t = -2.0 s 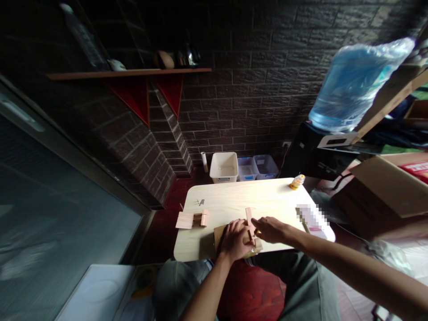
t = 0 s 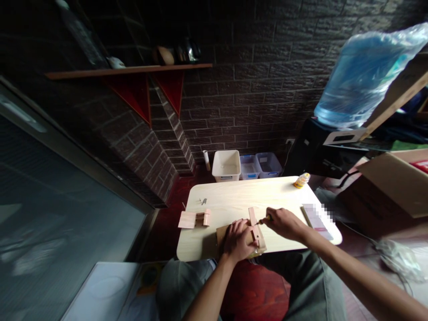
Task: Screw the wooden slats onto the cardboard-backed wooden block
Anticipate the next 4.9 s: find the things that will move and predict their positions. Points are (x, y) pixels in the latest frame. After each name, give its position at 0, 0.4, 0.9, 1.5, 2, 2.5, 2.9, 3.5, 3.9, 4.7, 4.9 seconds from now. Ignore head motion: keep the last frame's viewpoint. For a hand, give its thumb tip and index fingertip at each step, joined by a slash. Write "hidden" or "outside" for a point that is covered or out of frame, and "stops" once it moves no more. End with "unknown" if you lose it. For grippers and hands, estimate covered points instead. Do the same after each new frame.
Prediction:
yellow and black screwdriver: (263, 221) (273, 219) (272, 230) (261, 230) (259, 230) (257, 228) (260, 230) (256, 225) (257, 226) (258, 227) (259, 229)
right hand: (266, 221)/(269, 221) (278, 220)/(276, 225) (271, 231)/(272, 233) (261, 230)/(262, 232) (258, 229)/(260, 230) (256, 228)/(258, 231) (255, 226)/(260, 229) (258, 219)/(255, 225) (259, 218)/(257, 227) (258, 228)/(254, 225) (260, 231)/(259, 232)

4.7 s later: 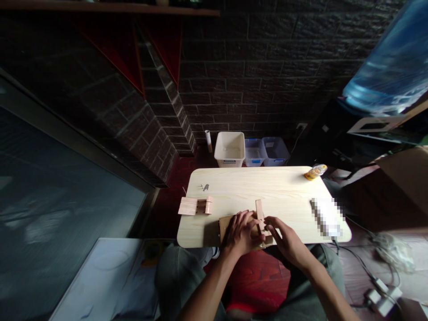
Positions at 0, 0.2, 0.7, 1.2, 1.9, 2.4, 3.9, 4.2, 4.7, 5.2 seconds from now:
yellow and black screwdriver: (270, 227) (270, 229) (268, 228) (270, 229) (283, 227) (293, 225) (293, 253) (295, 252) (295, 251) (296, 241)
cardboard-backed wooden block with slat: (244, 230) (243, 230) (244, 230) (245, 230) (245, 231) (247, 232) (257, 238) (258, 236) (258, 234) (254, 232)
left hand: (264, 238)/(261, 223) (264, 239)/(261, 224) (264, 239)/(262, 224) (264, 239)/(263, 225) (264, 238)/(262, 224) (266, 239)/(263, 225) (272, 225)/(272, 215) (274, 223)/(273, 216) (275, 221)/(273, 217) (269, 219)/(266, 209)
right hand: (271, 229)/(265, 224) (272, 232)/(269, 231) (268, 230)/(270, 232) (270, 230)/(270, 230) (270, 230)/(267, 229) (297, 232)/(296, 229) (281, 256)/(275, 253) (285, 254)/(277, 253) (285, 252)/(277, 252) (292, 245)/(291, 256)

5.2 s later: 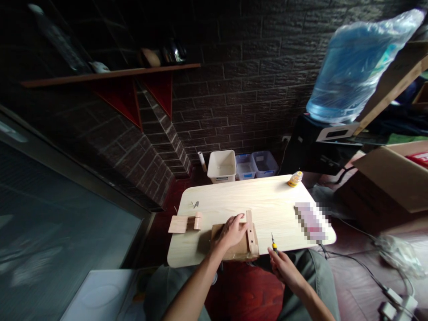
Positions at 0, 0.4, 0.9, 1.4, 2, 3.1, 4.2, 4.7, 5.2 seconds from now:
yellow and black screwdriver: (274, 245) (261, 234) (254, 237) hidden hidden hidden (264, 234) (268, 232) (263, 229)
cardboard-backed wooden block with slat: (235, 241) (234, 241) (235, 242) (234, 242) (235, 242) (234, 242) (231, 237) (231, 232) (232, 232)
left hand: (247, 227)/(245, 218) (248, 248)/(250, 233) (247, 250)/(249, 234) (245, 249)/(248, 235) (246, 248)/(248, 235) (247, 250)/(250, 236) (221, 242)/(206, 230) (219, 238)/(200, 225) unknown
right hand: (269, 249)/(271, 262) (267, 239)/(263, 236) (255, 238)/(255, 240) (252, 239)/(251, 236) (250, 239)/(247, 235) (251, 239)/(252, 234) (271, 237)/(254, 233) (275, 236)/(257, 232) (268, 232)/(256, 229)

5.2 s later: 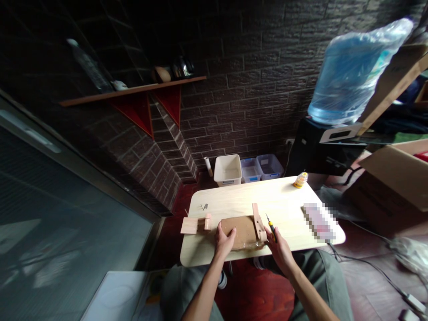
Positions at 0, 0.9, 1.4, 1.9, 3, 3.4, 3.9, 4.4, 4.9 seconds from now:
yellow and black screwdriver: (272, 226) (269, 229) (279, 231) (282, 236) (280, 225) (278, 215) stops
small metal screw: hidden hidden hidden hidden hidden hidden hidden (263, 239) (264, 260)
right hand: (276, 229)/(264, 227) (277, 237)/(267, 232) (288, 242)/(277, 240) (287, 249)/(281, 247) (278, 232)/(278, 229) (275, 217)/(280, 217) (282, 223)/(285, 221) (270, 244)/(266, 254) (269, 270)/(264, 272)

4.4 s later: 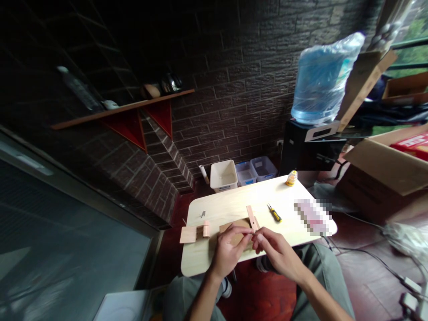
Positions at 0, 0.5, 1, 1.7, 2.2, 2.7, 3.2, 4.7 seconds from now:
small metal screw: (253, 234) (254, 252) (254, 276) (257, 214) (255, 212) (253, 214) (264, 209) (249, 220)
left hand: (249, 236)/(251, 232) (250, 256)/(253, 251) (252, 281)/(253, 276) (247, 224)/(250, 223) (251, 220)/(252, 217) (251, 219)/(252, 217) (251, 222)/(251, 220) (247, 226)/(250, 224)
right hand: (259, 237)/(256, 247) (257, 259)/(254, 262) (260, 296)/(254, 278) (259, 215)/(259, 213) (258, 210)/(258, 210) (255, 215)/(255, 214) (265, 210)/(266, 207) (252, 218)/(251, 220)

